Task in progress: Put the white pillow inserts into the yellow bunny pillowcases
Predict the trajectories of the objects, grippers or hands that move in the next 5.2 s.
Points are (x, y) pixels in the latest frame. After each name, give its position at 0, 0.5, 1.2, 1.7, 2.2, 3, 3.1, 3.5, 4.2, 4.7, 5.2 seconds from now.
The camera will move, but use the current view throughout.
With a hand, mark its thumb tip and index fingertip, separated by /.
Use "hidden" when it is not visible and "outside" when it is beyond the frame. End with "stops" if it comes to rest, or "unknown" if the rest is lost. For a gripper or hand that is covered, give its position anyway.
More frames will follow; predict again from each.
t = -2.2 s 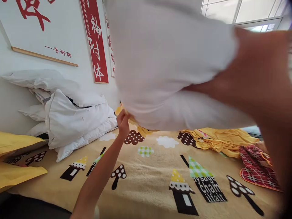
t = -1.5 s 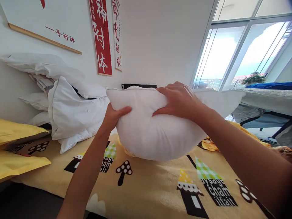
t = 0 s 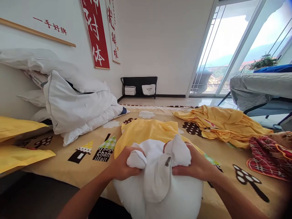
white pillow insert: (157, 181) (161, 178) (164, 183) (160, 186) (159, 186) (154, 168) (153, 163) (157, 181) (157, 184) (157, 183) (151, 181)
left hand: (143, 173)/(141, 168) (162, 194)/(158, 178) (170, 191)/(173, 195) (164, 187)/(163, 165) (149, 173)/(154, 166) unknown
right hand: (170, 170)/(167, 158) (158, 172)/(161, 169) (180, 204)/(176, 188) (147, 195)/(161, 173) (155, 196)/(159, 208) (152, 137)/(155, 138) (149, 135)/(154, 136) (153, 153)/(161, 157) (153, 157)/(160, 161) (152, 154)/(156, 159) (143, 148)/(143, 146)

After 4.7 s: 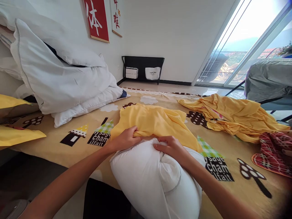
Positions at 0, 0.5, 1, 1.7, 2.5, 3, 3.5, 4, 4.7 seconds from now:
white pillow insert: (159, 178) (151, 174) (155, 180) (193, 182) (179, 164) (187, 165) (183, 159) (183, 160) (189, 153)
yellow bunny pillowcase: (153, 122) (152, 118) (151, 123) (153, 125) (149, 121) (148, 120) (148, 118) (146, 118) (145, 114)
left hand: (140, 137)/(137, 136) (143, 128)/(137, 132) (138, 147)/(139, 140) (130, 144)/(135, 140) (128, 137)/(130, 137) (126, 149)/(121, 147) (125, 134)/(120, 139) (117, 148)/(121, 141) (135, 140)/(128, 144)
right hand: (154, 145)/(159, 150) (144, 137)/(144, 134) (148, 139)/(147, 142) unknown

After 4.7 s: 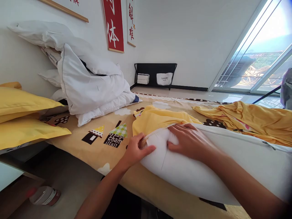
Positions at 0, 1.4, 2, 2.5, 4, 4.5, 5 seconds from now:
white pillow insert: (210, 163) (208, 151) (208, 162) (181, 165) (185, 170) (181, 167) (177, 164)
yellow bunny pillowcase: (162, 119) (161, 109) (162, 118) (171, 118) (169, 119) (168, 114) (166, 114)
left hand: (151, 144)/(144, 146) (147, 130)/(146, 133) (143, 139)/(143, 143) (162, 134)/(163, 136) (159, 112)/(156, 116) (175, 136)/(175, 132) (169, 129)/(164, 131)
right hand: (171, 139)/(171, 137) (169, 126)/(173, 124) (203, 175)/(195, 160) (178, 180)/(174, 153) (183, 183)/(180, 159) (180, 179)/(177, 157) (180, 168)/(176, 144)

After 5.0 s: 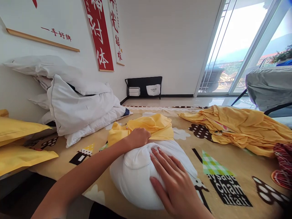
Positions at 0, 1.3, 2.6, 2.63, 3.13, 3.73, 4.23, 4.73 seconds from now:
white pillow insert: (151, 173) (147, 165) (167, 152) (168, 154) (166, 162) (158, 162) (157, 155) (157, 152)
yellow bunny pillowcase: (146, 127) (144, 126) (153, 102) (154, 107) (145, 116) (143, 119) (141, 120) (141, 120)
left hand: (150, 140)/(146, 143) (145, 136)/(147, 137) (141, 145)/(138, 150) (143, 148)/(140, 153) (141, 145)/(136, 152) (135, 154)/(134, 154) (136, 152)/(134, 150) (133, 153)/(129, 154)
right hand: (154, 177)/(149, 154) (150, 156)/(146, 147) (160, 136)/(163, 114) (160, 138)/(161, 118) (154, 145)/(153, 144) (137, 140)/(138, 137) (138, 148)/(138, 147) (135, 144)/(135, 145)

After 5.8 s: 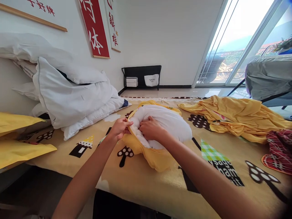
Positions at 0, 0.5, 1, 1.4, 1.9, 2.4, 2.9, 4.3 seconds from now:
white pillow insert: (161, 126) (156, 131) (155, 117) (157, 116) (162, 108) (152, 133) (144, 143) (162, 153)
yellow bunny pillowcase: (153, 153) (147, 158) (153, 146) (157, 144) (160, 147) (157, 167) (142, 178) (189, 185)
left hand: (136, 123)/(128, 123) (132, 140)/(134, 137) (139, 141)/(142, 134) (147, 138)/(146, 140) (148, 120)/(143, 125) (141, 155)/(131, 157) (129, 136)/(113, 142) (136, 131)/(137, 134)
right hand: (143, 133)/(143, 134) (150, 162)/(143, 154) (145, 131)/(150, 130) (153, 131)/(153, 131) (148, 143)/(153, 140) (158, 122)/(159, 115) (145, 139)/(140, 137) unknown

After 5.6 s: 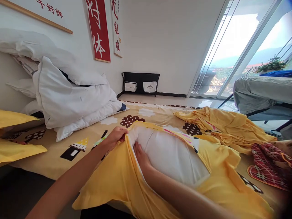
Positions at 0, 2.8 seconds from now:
white pillow insert: (169, 157) (181, 112)
yellow bunny pillowcase: (171, 179) (185, 143)
left hand: (129, 133)/(125, 136) (107, 96)/(118, 90)
right hand: (136, 158)/(131, 147) (265, 107)/(259, 86)

